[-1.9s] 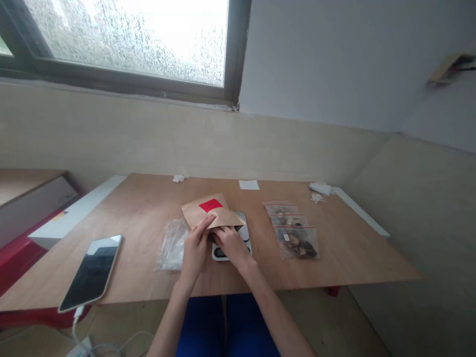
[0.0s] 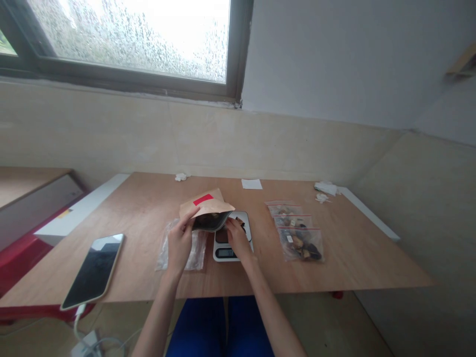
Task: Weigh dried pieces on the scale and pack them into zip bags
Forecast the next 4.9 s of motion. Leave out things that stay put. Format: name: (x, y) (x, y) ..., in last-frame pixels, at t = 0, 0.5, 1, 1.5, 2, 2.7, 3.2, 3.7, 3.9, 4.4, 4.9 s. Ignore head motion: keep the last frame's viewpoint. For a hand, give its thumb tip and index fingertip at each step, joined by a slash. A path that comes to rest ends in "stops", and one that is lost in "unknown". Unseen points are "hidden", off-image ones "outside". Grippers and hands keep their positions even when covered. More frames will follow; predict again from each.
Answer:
left hand: (193, 218)/(199, 207) (192, 218)/(198, 207) (195, 225)/(202, 214) (196, 231)/(202, 218) (195, 229)/(201, 217) (188, 214)/(193, 204) (188, 216)/(193, 205) (188, 217)/(193, 205) (188, 217)/(194, 206) (190, 218)/(194, 206) (192, 222)/(197, 210)
right hand: (230, 228)/(217, 221) (230, 226)/(223, 222) (211, 234)/(201, 227) (190, 222)/(185, 211) (199, 241)/(193, 232) (233, 236)/(232, 230) (233, 237)/(219, 224) (236, 219)/(234, 213) (232, 216)/(228, 211) (224, 242)/(214, 238) (212, 235)/(200, 228)

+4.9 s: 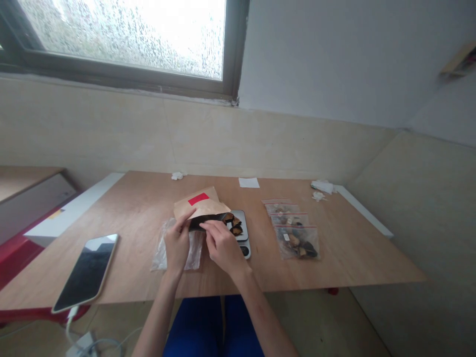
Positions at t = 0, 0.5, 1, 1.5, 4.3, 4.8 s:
left hand: (188, 221)/(193, 209) (187, 228)/(194, 215) (187, 228)/(193, 215) (186, 226)/(193, 213) (191, 228)/(197, 217) (190, 207)/(192, 201)
right hand: (208, 234)/(197, 228) (188, 218)/(186, 211) (193, 220)/(192, 210) (210, 237)/(200, 237) unknown

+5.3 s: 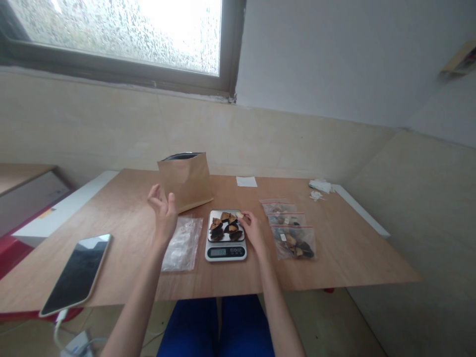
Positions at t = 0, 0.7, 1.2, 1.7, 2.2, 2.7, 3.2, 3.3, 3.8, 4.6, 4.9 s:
clear zip bag with red seal: (183, 245) (184, 239) (181, 235) (185, 231) (205, 225) (198, 230) (201, 232) (205, 232) (203, 236) (204, 235) (194, 233)
dark dried pieces: (235, 233) (235, 233) (235, 233) (235, 233) (235, 233) (234, 234) (237, 228) (231, 226) (211, 239) (208, 244) (197, 240)
left hand: (172, 194)/(158, 185) (196, 243)/(189, 239) (188, 238)/(188, 243) (197, 245)/(194, 234) (190, 226)/(193, 219) (193, 221)/(192, 230) (198, 225)/(195, 234) (200, 225)/(198, 231) (202, 227)/(200, 234) (196, 226)/(193, 233) (184, 225)/(180, 233)
right hand: (240, 217)/(240, 214) (264, 236)/(258, 229) (249, 238)/(244, 232) (206, 240)/(203, 245) (241, 234)/(238, 230) (232, 235)/(231, 230) (235, 227)/(233, 226) (230, 227)/(228, 226) (215, 239)/(205, 234) (210, 241)/(205, 235) (228, 225)/(220, 221)

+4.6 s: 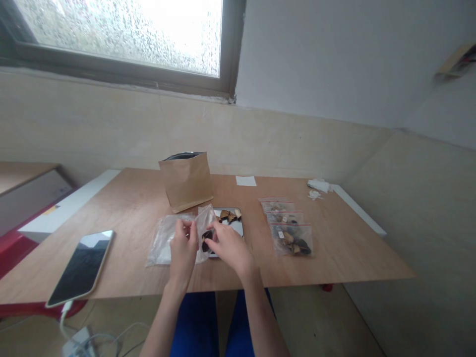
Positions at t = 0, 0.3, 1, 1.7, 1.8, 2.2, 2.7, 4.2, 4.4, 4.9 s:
clear zip bag with red seal: (204, 231) (194, 229) (191, 233) (196, 232) (200, 233) (205, 233) (206, 234) (200, 232) stops
dark dried pieces: (207, 240) (197, 236) (191, 243) (199, 242) (203, 241) (209, 240) stops
dark brown and tan dried pieces: (217, 228) (217, 228) (216, 229) (208, 221) (210, 221) (206, 226) (203, 228) (194, 231) stops
left hand: (196, 223)/(193, 230) (185, 221)/(181, 229) (185, 221)/(185, 225) (190, 222)/(190, 227) (193, 223)/(193, 229) (197, 225)/(197, 226) (196, 227)/(196, 230) (191, 227)/(187, 236) stops
right hand: (210, 237)/(205, 232) (227, 222)/(220, 219) (217, 230)/(210, 227) (207, 217)/(208, 215) (206, 217)/(207, 216) (203, 222)/(206, 216) (204, 217)/(201, 216) (225, 212)/(223, 213) (224, 213)/(223, 213) (219, 218)/(217, 217)

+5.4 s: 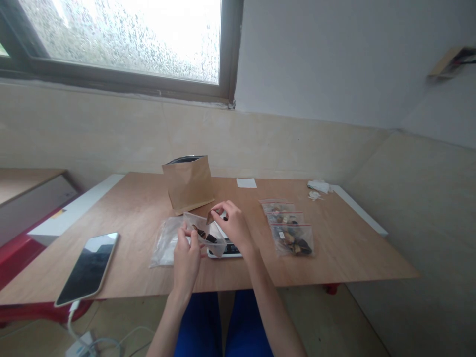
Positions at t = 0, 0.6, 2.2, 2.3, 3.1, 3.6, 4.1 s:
clear zip bag with red seal: (206, 235) (211, 239) (208, 234) (209, 235) (210, 233) (222, 237) (225, 250)
brown curled dried pieces: (216, 216) (214, 230) (212, 235) (213, 236) hidden hidden hidden
pale dried piece: (238, 215) (238, 215) (237, 216) (237, 216) (210, 232) (220, 238) (228, 251)
left hand: (197, 229)/(196, 235) (205, 231)/(204, 233) (201, 232)/(197, 241) (201, 232)/(197, 241) (197, 229)/(196, 237) (198, 226)/(199, 221) (201, 229)/(206, 236)
right hand: (214, 212)/(212, 213) (217, 220)/(205, 211) (239, 220)/(232, 215) (238, 219)/(232, 213) (212, 245)/(219, 219) (245, 224)/(234, 225) (259, 229)/(243, 234)

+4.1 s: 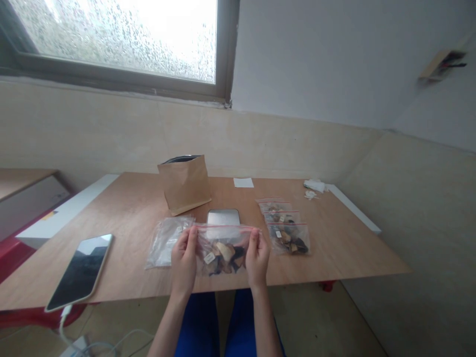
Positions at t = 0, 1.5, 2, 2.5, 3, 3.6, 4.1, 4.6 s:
left hand: (197, 229)/(203, 236) (194, 230)/(199, 232) (200, 231)/(203, 234) (203, 231)/(209, 232) (210, 232)/(211, 234) (209, 233)/(212, 236) (214, 237)/(215, 238) (212, 237)/(213, 238)
right hand: (256, 229)/(240, 234) (248, 229)/(243, 231) (249, 230)/(244, 230) (247, 229)/(243, 230) (245, 231)/(241, 232) (246, 231)/(240, 234) (239, 234)/(237, 234) (237, 235)/(235, 239)

